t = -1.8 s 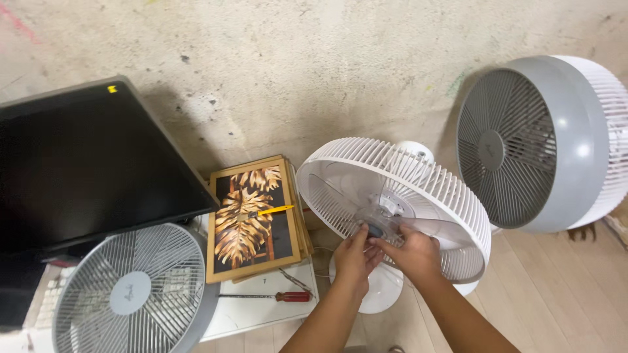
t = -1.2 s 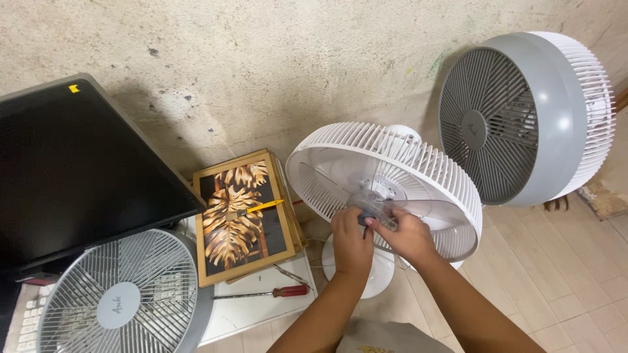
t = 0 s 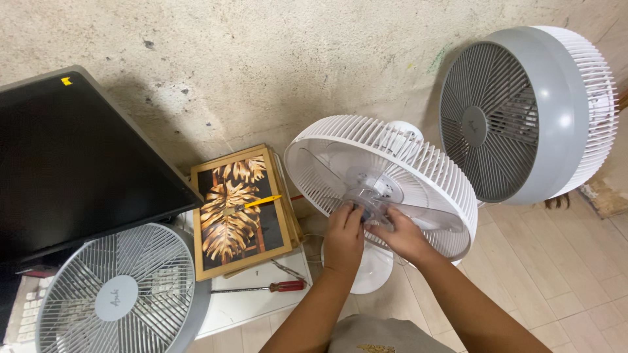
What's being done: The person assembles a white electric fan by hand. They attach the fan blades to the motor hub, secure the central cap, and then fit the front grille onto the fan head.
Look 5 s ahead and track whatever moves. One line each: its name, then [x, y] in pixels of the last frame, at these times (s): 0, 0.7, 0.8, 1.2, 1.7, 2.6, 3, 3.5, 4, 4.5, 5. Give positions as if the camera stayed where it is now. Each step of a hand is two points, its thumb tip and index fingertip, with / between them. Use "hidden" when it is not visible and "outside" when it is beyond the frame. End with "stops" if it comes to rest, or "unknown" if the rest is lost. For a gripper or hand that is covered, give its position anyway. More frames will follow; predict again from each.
left hand: [359, 223]/[360, 207] [345, 217]/[340, 213] [349, 215]/[354, 220] [366, 210]/[356, 205] [365, 215]/[368, 206] [357, 221]/[361, 203] [355, 229]/[343, 218] [366, 223]/[352, 210] stops
right hand: [367, 227]/[383, 206] [361, 221]/[379, 216] [361, 219]/[378, 212] [375, 213]/[381, 212] [375, 212]/[379, 214] [372, 234]/[362, 218] [373, 232]/[357, 212] [388, 230]/[374, 211] [388, 231]/[370, 213] [383, 230]/[368, 211] [383, 230]/[368, 208]

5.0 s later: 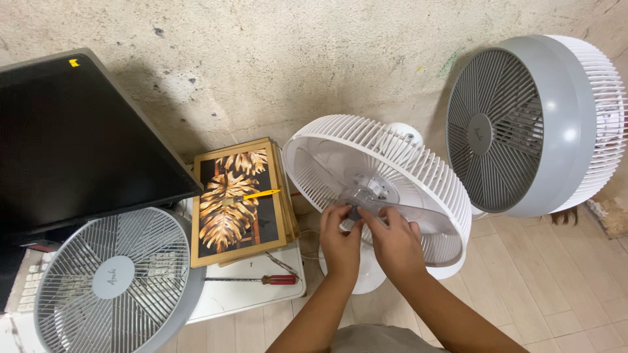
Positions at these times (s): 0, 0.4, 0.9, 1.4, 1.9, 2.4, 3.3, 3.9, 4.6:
right hand: [376, 232]/[362, 209] [376, 243]/[365, 213] [433, 111]/[428, 106] [395, 135]/[389, 124] [393, 136]/[389, 125] [397, 139]/[392, 128] [382, 226]/[375, 211] [387, 209]/[384, 211] [391, 212]/[388, 211]

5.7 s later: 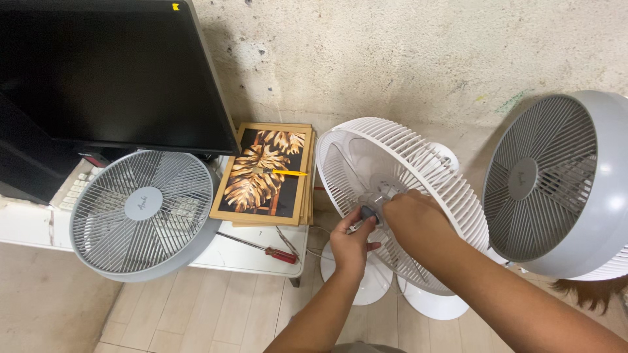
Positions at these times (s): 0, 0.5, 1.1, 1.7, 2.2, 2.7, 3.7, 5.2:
left hand: [373, 219]/[363, 206] [369, 218]/[363, 209] [368, 220]/[359, 211] [373, 226]/[361, 211] [365, 220]/[359, 208] [373, 225]/[363, 210] [377, 230]/[369, 219] [369, 226]/[356, 208]
right hand: [401, 219]/[397, 217] [404, 219]/[399, 218] [407, 221]/[400, 220] [403, 222]/[396, 219] [402, 222]/[396, 221] [407, 221]/[394, 217] [405, 222]/[395, 220] [449, 180]/[464, 157]

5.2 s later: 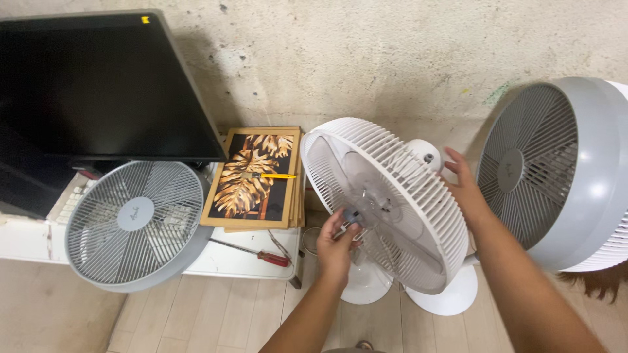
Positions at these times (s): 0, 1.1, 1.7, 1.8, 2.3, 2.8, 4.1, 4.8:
dark gray blade cap: [351, 219] [341, 252] [324, 278] [325, 276] [413, 276] hidden hidden hidden
clear plastic fan blades: [366, 210] [366, 210] [366, 210] [366, 210] [366, 210] [370, 218] [357, 214] [334, 234]
left hand: [356, 226]/[344, 208] [328, 262]/[337, 233] [314, 269]/[323, 263] [314, 268]/[322, 260] [329, 228]/[328, 225] [345, 204]/[363, 222] [348, 206]/[331, 203] [328, 228]/[322, 228]
right hand: [435, 176]/[450, 151] [355, 289]/[367, 246] [313, 285]/[317, 267] [315, 285]/[320, 267] [400, 265]/[402, 255] [427, 134]/[426, 149] [405, 145]/[398, 152] [407, 144]/[401, 153]

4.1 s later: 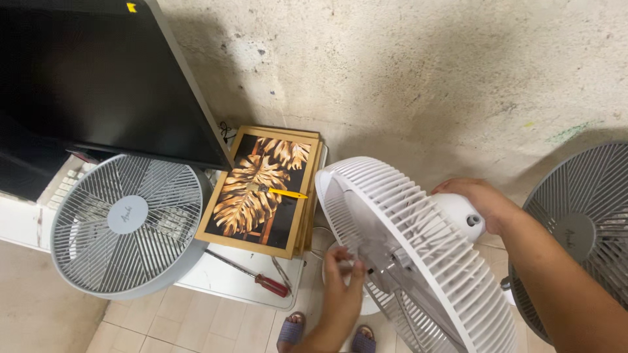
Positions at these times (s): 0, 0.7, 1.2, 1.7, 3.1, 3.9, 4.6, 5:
clear plastic fan blades: [373, 261] [343, 282] [318, 286] [356, 279] [377, 271] [363, 274] [375, 264] [381, 259]
left hand: [365, 256]/[345, 244] [337, 280]/[331, 271] [306, 280]/[321, 269] [359, 288]/[347, 251] [379, 272]/[355, 248] [316, 351]/[335, 316] [360, 293]/[353, 266] [369, 283]/[359, 266]
right hand: [443, 188]/[433, 193] [446, 187]/[436, 193] [448, 187]/[439, 192] [450, 188]/[440, 193] [487, 175]/[492, 170] outside/[303, 341] [378, 319]/[411, 302] [376, 294]/[407, 283]

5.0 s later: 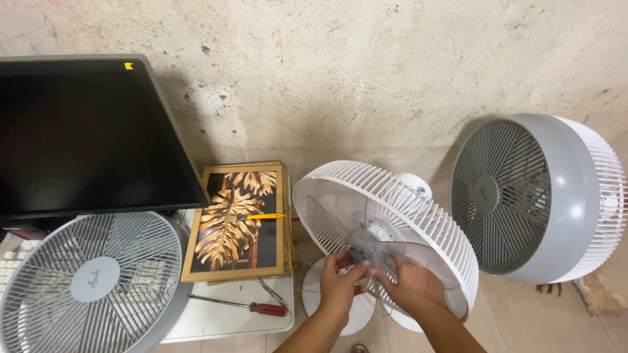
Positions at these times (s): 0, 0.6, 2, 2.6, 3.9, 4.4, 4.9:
left hand: [364, 264]/[350, 256] [365, 259]/[350, 248] [345, 248]/[364, 270] [366, 260]/[353, 256] [345, 248]/[370, 272] [351, 251]/[360, 264] [359, 262]/[347, 254]
right hand: [372, 272]/[391, 258] [367, 263]/[387, 263] [367, 274]/[387, 262] [365, 269]/[386, 265] [362, 270]/[384, 265] [363, 274]/[384, 264] [362, 281]/[383, 262]

